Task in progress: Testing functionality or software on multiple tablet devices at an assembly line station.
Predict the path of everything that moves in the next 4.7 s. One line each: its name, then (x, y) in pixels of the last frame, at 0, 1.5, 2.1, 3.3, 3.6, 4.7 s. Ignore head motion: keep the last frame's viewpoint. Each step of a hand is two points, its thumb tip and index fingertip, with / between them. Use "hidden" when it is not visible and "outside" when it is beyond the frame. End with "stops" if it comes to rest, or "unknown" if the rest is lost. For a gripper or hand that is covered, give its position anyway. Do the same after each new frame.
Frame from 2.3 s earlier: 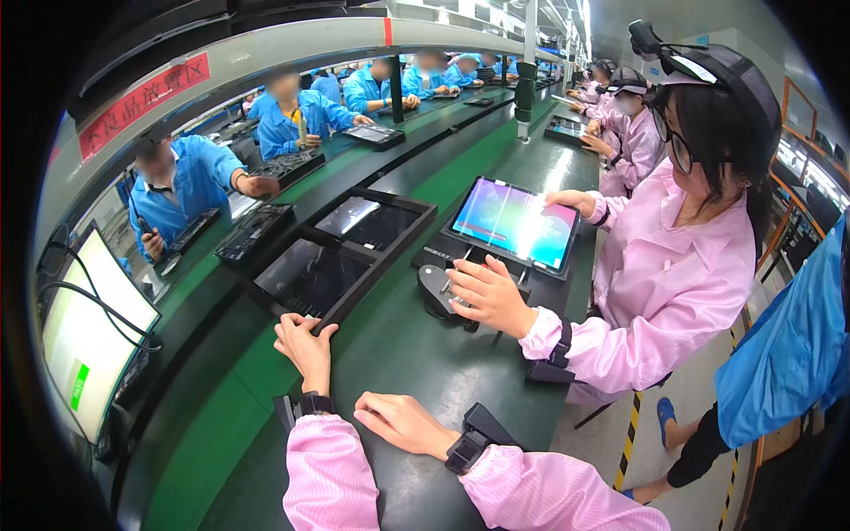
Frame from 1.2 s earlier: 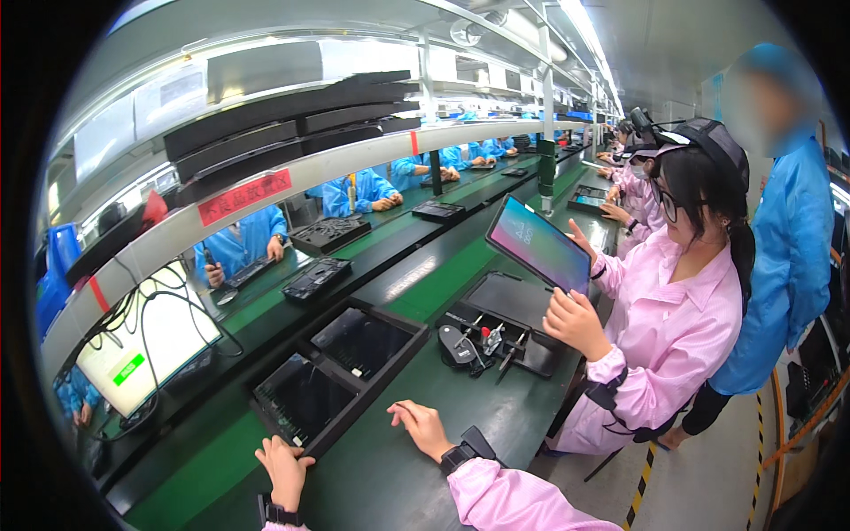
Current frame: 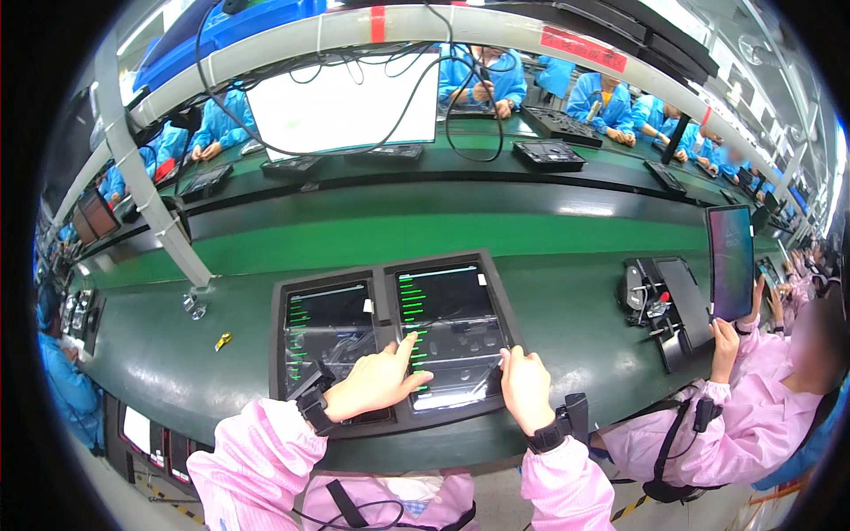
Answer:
black tablet with protective film: (332, 345) (336, 363) stops
black tablet with protective film: (449, 335) (462, 361) stops
small yellow USB test dongle: hidden (559, 428) (546, 419) (405, 464) (386, 446) (381, 441)
left hand: (430, 377)/(412, 332) (374, 360)/(381, 340) (393, 371)/(370, 357) (381, 376)/(381, 361) (336, 457)/(347, 430) (355, 478)/(366, 453)
right hand: (503, 353)/(511, 365) (573, 413)/(556, 426) (563, 423)/(544, 427) (405, 476)/(402, 487) (389, 455)/(386, 473) (384, 448)/(381, 467)

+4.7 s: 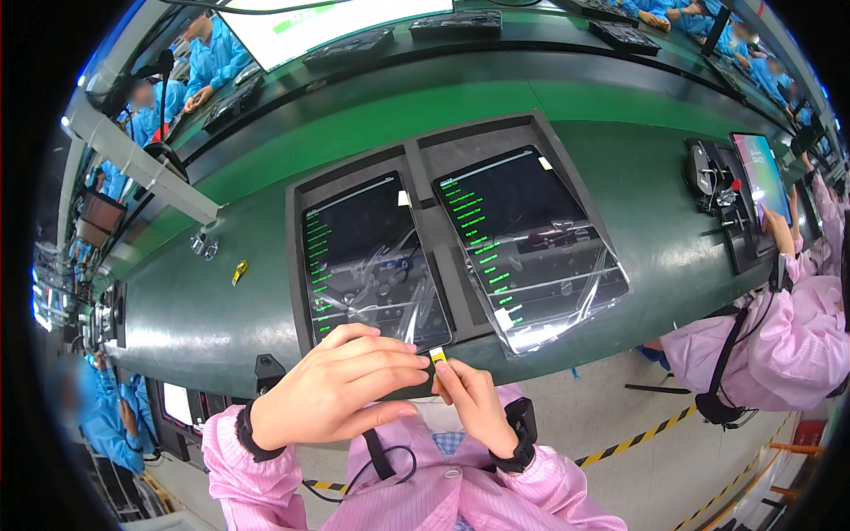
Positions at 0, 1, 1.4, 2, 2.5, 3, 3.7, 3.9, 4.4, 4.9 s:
black tablet with protective film: (372, 263) (363, 259) (363, 238) (363, 238) (365, 267) (371, 267) (367, 272) stops
small yellow USB test dongle: (438, 358) (435, 367) (421, 309) (434, 335) (444, 355) stops
small yellow USB test dongle: hidden hidden hidden hidden hidden hidden (630, 364) (635, 340) (642, 318) (644, 309)
left hand: (409, 417)/(422, 380) (421, 374)/(421, 339) (423, 353)/(422, 322) (435, 365)/(438, 339) (430, 349)/(437, 325) (439, 348)/(442, 323) (489, 407)/(491, 375) (518, 409)/(524, 380) (555, 398)/(567, 370) (540, 366)/(549, 332)
right hand: (440, 365)/(438, 388) (430, 344)/(425, 356) (433, 339)/(430, 343) (464, 352)/(466, 354) (452, 331)/(450, 332) (460, 330)/(463, 333) (612, 349)/(594, 336) (617, 330)/(587, 322) (621, 308)/(604, 330) (628, 312)/(603, 326)

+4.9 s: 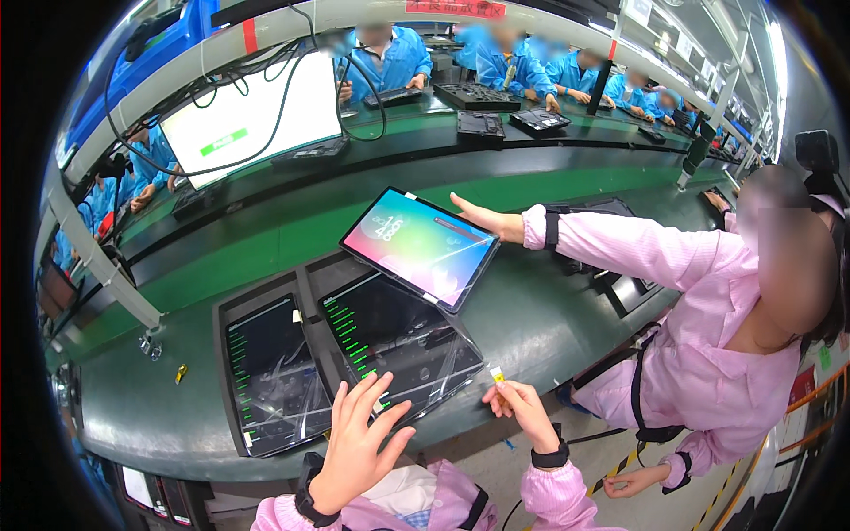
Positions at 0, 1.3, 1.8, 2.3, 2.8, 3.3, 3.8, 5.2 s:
small yellow USB test dongle: (498, 377) hidden (478, 377) (478, 379) (478, 379) (472, 384) stops
left hand: (408, 436)/(407, 408) (468, 424)/(463, 395) (471, 386)/(469, 366) (470, 385)/(466, 364) (466, 380)/(465, 362) (415, 426)/(384, 367) (357, 480)/(354, 462) (423, 488)/(425, 478)
right hand: (500, 382)/(482, 398) (476, 375)/(470, 399) (482, 367)/(476, 365) (479, 368)/(475, 367) (478, 367)/(476, 366) (493, 306)/(488, 294) (562, 290)/(564, 281) (502, 300)/(497, 295)

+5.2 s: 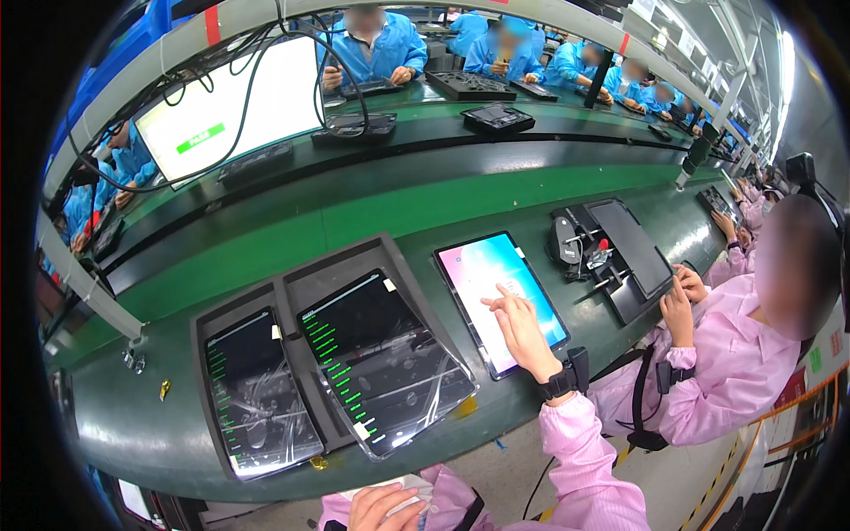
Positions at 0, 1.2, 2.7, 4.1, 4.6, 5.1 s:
left hand: (416, 512)/(418, 504) (422, 516)/(424, 509) outside/(441, 516) (221, 455)/(238, 446) (204, 453)/(218, 437) (195, 416)/(209, 406)
right hand: (497, 312)/(492, 305) (512, 283)/(505, 278) (532, 325)/(525, 320) (412, 429)/(407, 424) (397, 494)/(371, 474) outside

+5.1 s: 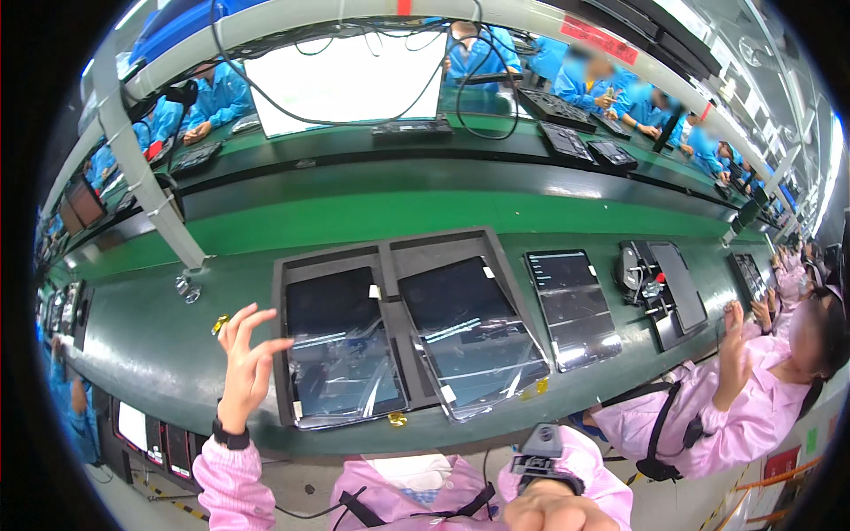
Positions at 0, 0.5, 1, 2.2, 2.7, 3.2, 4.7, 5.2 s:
left hand: (273, 354)/(286, 348) (308, 285)/(309, 277) (302, 299)/(312, 291) (324, 422)/(333, 399) (375, 421)/(383, 400) (359, 419)/(368, 397) (347, 354)/(357, 342) (346, 361)/(354, 344)
right hand: outside (442, 273)/(442, 257) (447, 280)/(445, 271) (490, 323)/(489, 323) (535, 357)/(538, 329) (539, 371)/(541, 336) (506, 333)/(496, 325) (514, 333)/(507, 326)

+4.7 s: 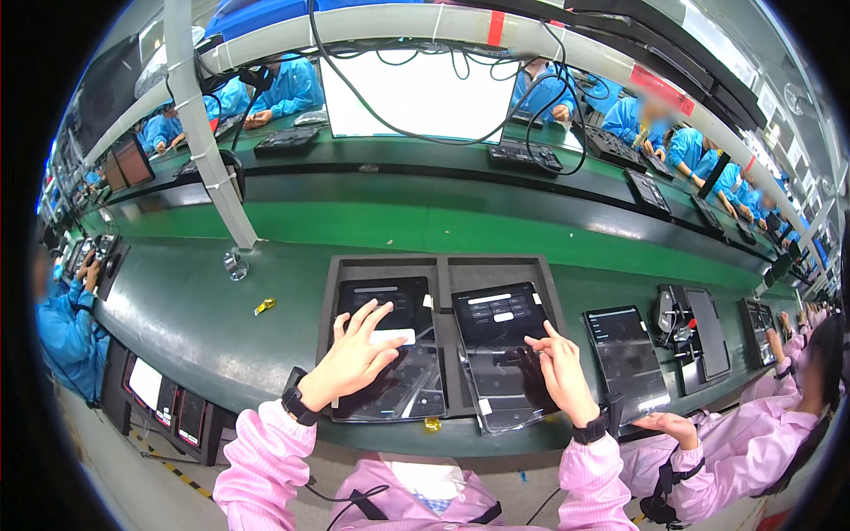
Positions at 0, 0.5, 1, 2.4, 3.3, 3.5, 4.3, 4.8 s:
black foam two-slot tray: (445, 335) (445, 335) (445, 335) (445, 335) (445, 335) (445, 335) (438, 293) (431, 219)
black tablet with protective film: (386, 348) (386, 348) (386, 348) (386, 348) (386, 348) (386, 348) (378, 304) (382, 219)
black tablet with protective film: (509, 356) (509, 356) (509, 356) (509, 356) (509, 356) (509, 356) (495, 306) (478, 230)
small yellow USB test dongle: (433, 425) (433, 425) (433, 425) (433, 425) (432, 422) (433, 434) (500, 317) hidden
small yellow USB test dongle: (573, 411) (573, 411) (573, 411) (572, 443) hidden hidden hidden hidden
left hand: (393, 355)/(404, 345) (392, 362)/(402, 346) (406, 448)/(416, 411) (521, 428)/(533, 385) (410, 432)/(412, 392) (412, 428)/(411, 392) (386, 345)/(400, 324) (388, 252)/(398, 238)
right hand: (545, 357)/(537, 349) (552, 358)/(547, 351) (628, 420)/(637, 407) (570, 443)/(557, 442) (431, 411)/(415, 419) (431, 437)/(417, 444) (495, 321)/(497, 329) (476, 232)/(478, 243)

